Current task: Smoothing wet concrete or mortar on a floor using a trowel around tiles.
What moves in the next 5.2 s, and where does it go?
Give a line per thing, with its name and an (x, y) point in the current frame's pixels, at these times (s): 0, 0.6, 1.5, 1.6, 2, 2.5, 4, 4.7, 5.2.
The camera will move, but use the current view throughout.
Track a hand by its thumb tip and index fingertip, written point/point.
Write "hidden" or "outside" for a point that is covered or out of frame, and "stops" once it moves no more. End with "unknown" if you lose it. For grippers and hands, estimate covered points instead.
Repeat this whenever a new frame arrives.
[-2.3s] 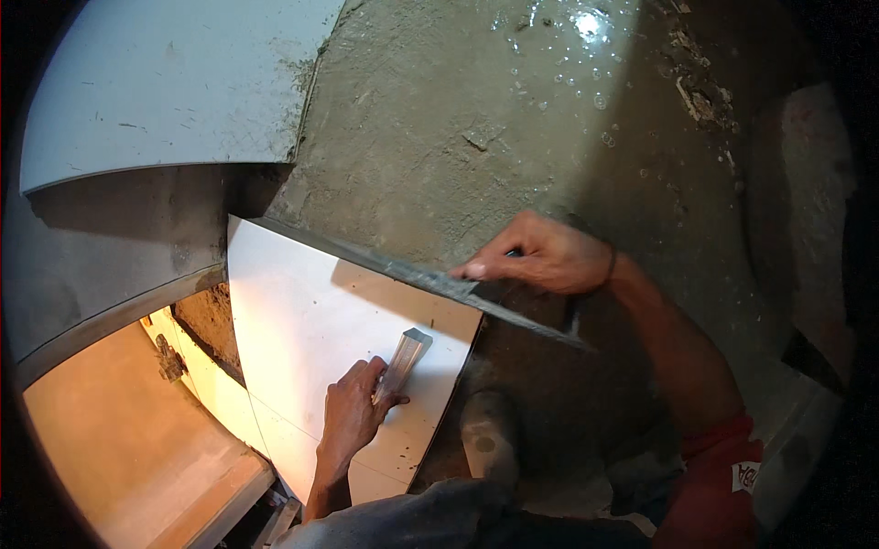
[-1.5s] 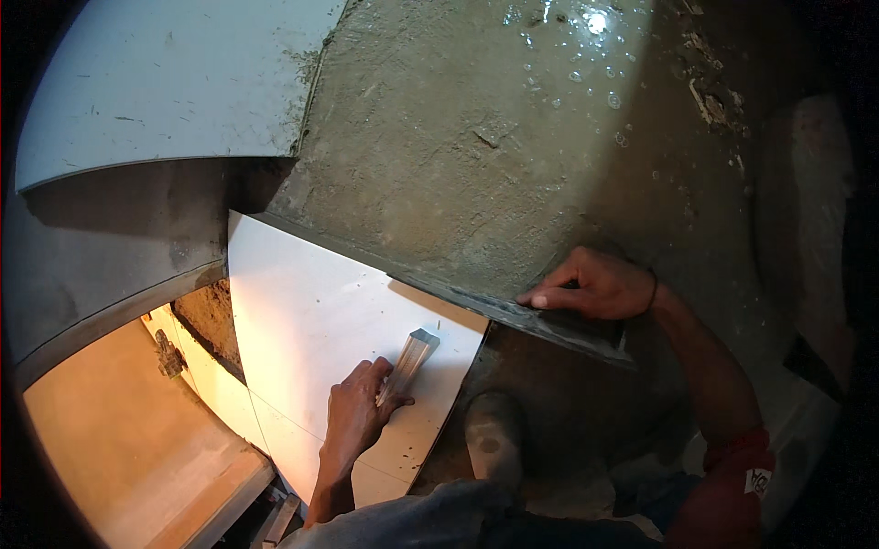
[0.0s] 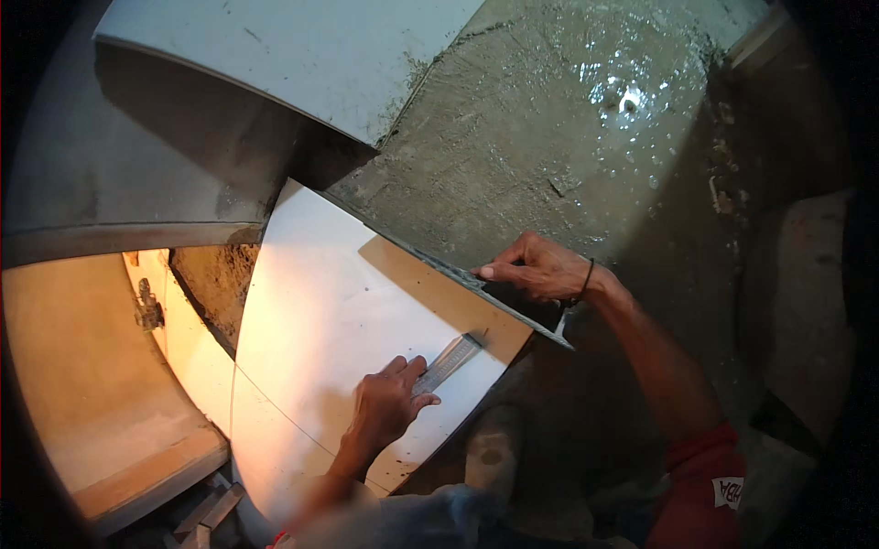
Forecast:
metal finishing trowel: (474, 284) (784, 198) (465, 275) (457, 271) (412, 261) (428, 254) (366, 203) (385, 205) (389, 239)
short aluminium bar: (439, 371) (435, 367) (348, 312) stops
left hand: (438, 400)/(421, 373) (433, 393)/(415, 369) (360, 310)/(340, 317) (360, 310)/(342, 316) (356, 309)/(346, 317) (354, 310)/(344, 323) (366, 312)/(340, 315) (364, 310)/(347, 324) (362, 311)/(347, 322)
right hand: (486, 272)/(499, 294) (807, 198)/(789, 182) (485, 264)/(474, 261) (474, 260)/(465, 257) (426, 248)/(425, 249) (442, 237)/(437, 239) (364, 186)/(378, 200) (391, 181)/(407, 201) (401, 226)/(418, 239)

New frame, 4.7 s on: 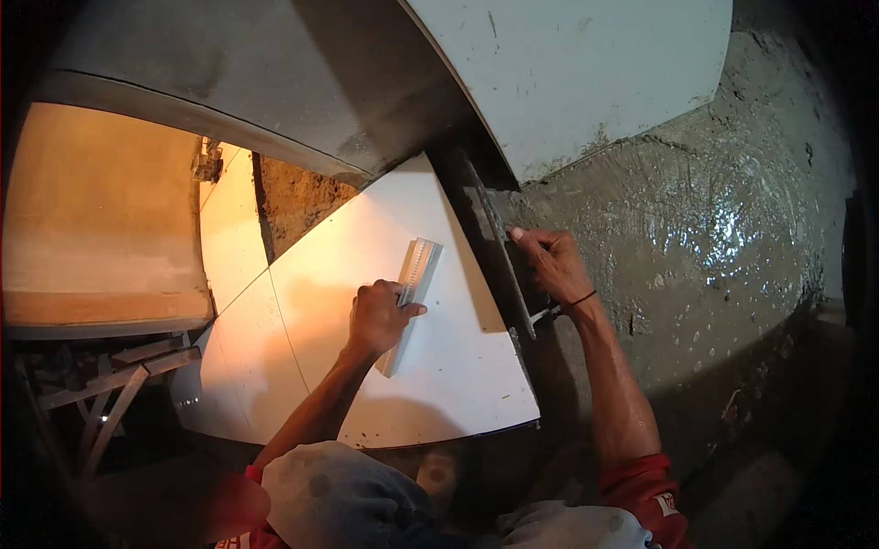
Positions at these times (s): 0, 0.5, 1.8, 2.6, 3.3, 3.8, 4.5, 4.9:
metal finishing trowel: (500, 244) (485, 273) (503, 264) (516, 300) (554, 341) (520, 365) (505, 346) (580, 339)
right hand: (519, 231)/(518, 251) (502, 272)/(505, 286) (520, 261)/(514, 258) (532, 303)/(524, 293) (571, 352)/(560, 343) (540, 373)/(530, 360) (526, 351)/(517, 339) (589, 350)/(577, 338)

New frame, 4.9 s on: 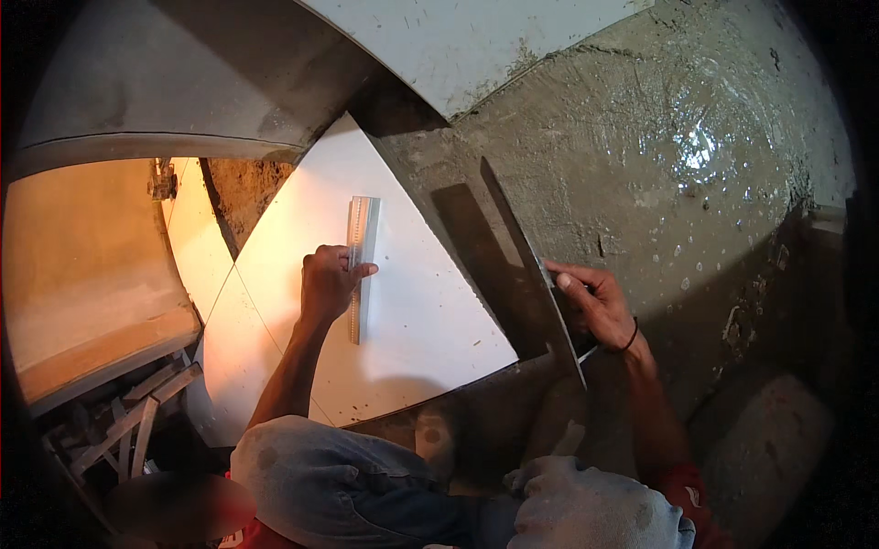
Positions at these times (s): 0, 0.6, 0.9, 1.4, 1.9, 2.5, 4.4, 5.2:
metal finishing trowel: (541, 269) (468, 283) (557, 283) (650, 267) (610, 287) (630, 272) stops
short aluminium bar: (360, 265) (359, 265) (361, 266) (356, 259) (352, 263) (525, 304) (640, 313) (561, 303)
left hand: (372, 267)/(359, 272) (374, 266)/(359, 266) (370, 263)/(355, 272) (367, 260)/(348, 256) (354, 243)/(356, 255) (504, 316)/(504, 281) (477, 308)/(473, 249) (503, 297)/(474, 223)
right hand: (555, 280)/(542, 270) (489, 287)/(481, 278) (577, 304)/(565, 281) (664, 294)/(674, 272) (631, 325)/(645, 296) (513, 357)/(523, 318) (617, 335)/(616, 316) (540, 350)/(568, 320)

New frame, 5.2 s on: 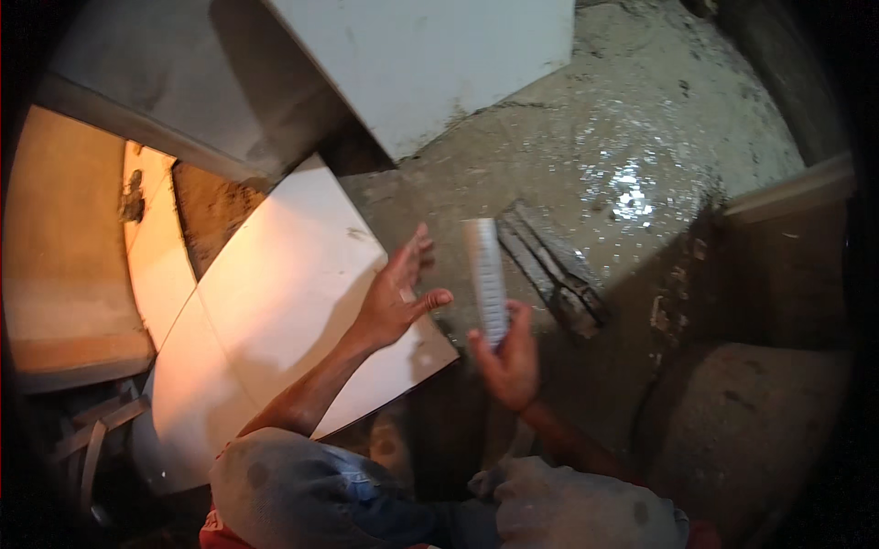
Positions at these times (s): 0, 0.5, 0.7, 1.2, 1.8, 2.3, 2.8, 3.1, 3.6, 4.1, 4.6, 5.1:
metal finishing trowel: (549, 269) (546, 258) (525, 238) (562, 163) (641, 154) (645, 183) (643, 191) (674, 194) (846, 296) hidden (795, 74) (817, 217)
short aluminium bar: (489, 295) (403, 296) (394, 280) (410, 327) (407, 330) (401, 325) (401, 301) (327, 247) (327, 200) (340, 55) outside outside
left hand: (441, 289)/(415, 233) (414, 283)/(411, 261) (404, 276)/(398, 258) (424, 331)/(414, 316) (422, 337)/(416, 323) (416, 333)/(409, 319) (412, 304)/(407, 293) (334, 261)/(323, 247) (248, 533)/(217, 504) (404, 84)/(357, 80) outside outside
right hand: (476, 335)/(497, 310) (571, 300)/(588, 281) (550, 266)/(563, 256) (577, 177)/(577, 192) (650, 175)/(638, 179) (663, 194)/(645, 201) (663, 208)/(642, 217) (694, 229)/(685, 252) unknown

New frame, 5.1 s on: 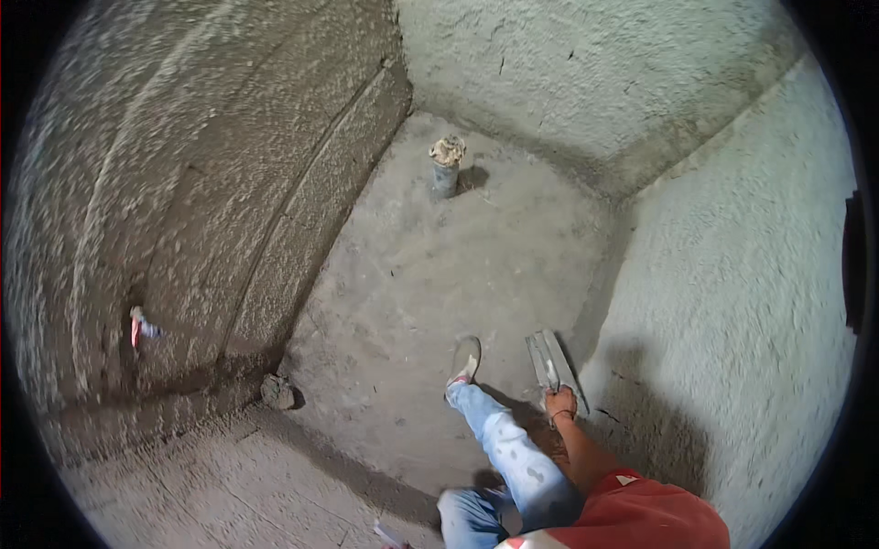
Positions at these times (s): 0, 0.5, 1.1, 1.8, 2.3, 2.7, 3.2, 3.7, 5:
metal finishing trowel: (554, 371) (544, 319) (518, 175) (509, 182) (532, 209) (554, 203) (566, 217) (556, 260) (567, 201)
short aluminium bar: (387, 534) (344, 354) (412, 214) (411, 221) (415, 243) (415, 241) (416, 242) (414, 241) (405, 234)
left hand: (405, 544)/(395, 541) (354, 362)/(343, 362) (405, 217)/(409, 207) (405, 225)/(418, 222) (410, 247)/(416, 244) (409, 244)/(417, 241) (409, 244)/(418, 242) (407, 243)/(415, 240) (403, 241)/(408, 235)
right hand: (546, 388)/(558, 392) (541, 335)/(549, 342) (523, 190)/(527, 188) (515, 195)/(516, 191) (537, 227)/(540, 227) (553, 219)/(555, 218) (568, 234)/(569, 233) (561, 275)/(563, 275) (575, 209)/(576, 205)

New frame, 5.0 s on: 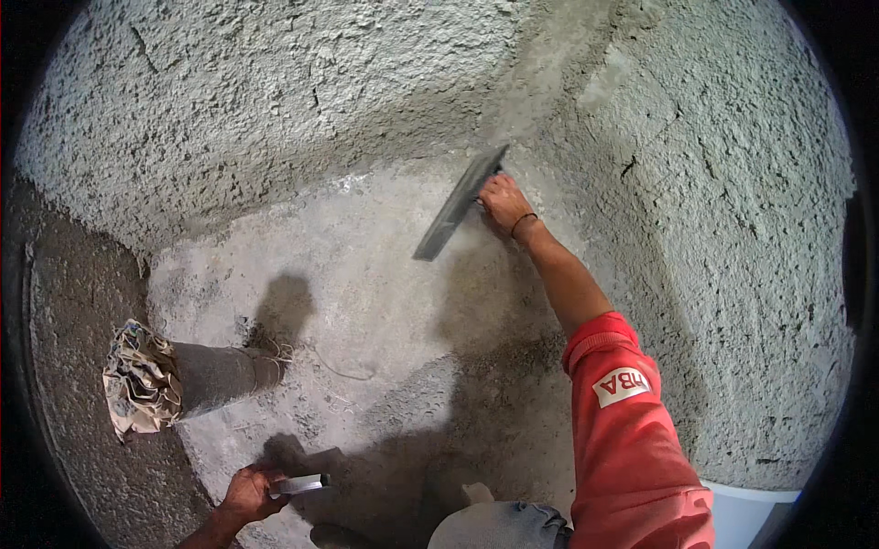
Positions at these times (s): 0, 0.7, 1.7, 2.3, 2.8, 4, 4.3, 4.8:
metal finishing trowel: (461, 202) (559, 343) (485, 237) (392, 271) (394, 387) (283, 392) (343, 450) (279, 439)
short aluminium bar: (282, 487) (284, 482) (287, 492) (231, 501) outside outside outside outside
left hand: (290, 501)/(287, 484) (281, 500)/(286, 480) (287, 504)/(289, 485) (240, 514)/(237, 495) outside outside outside outside
right hand: (485, 203)/(481, 197) (574, 356)/(578, 349) (508, 258)/(500, 245) (419, 298)/(416, 286) (423, 404)/(418, 392) (318, 414)/(314, 406) (372, 460)/(363, 449) (319, 453)/(316, 435)

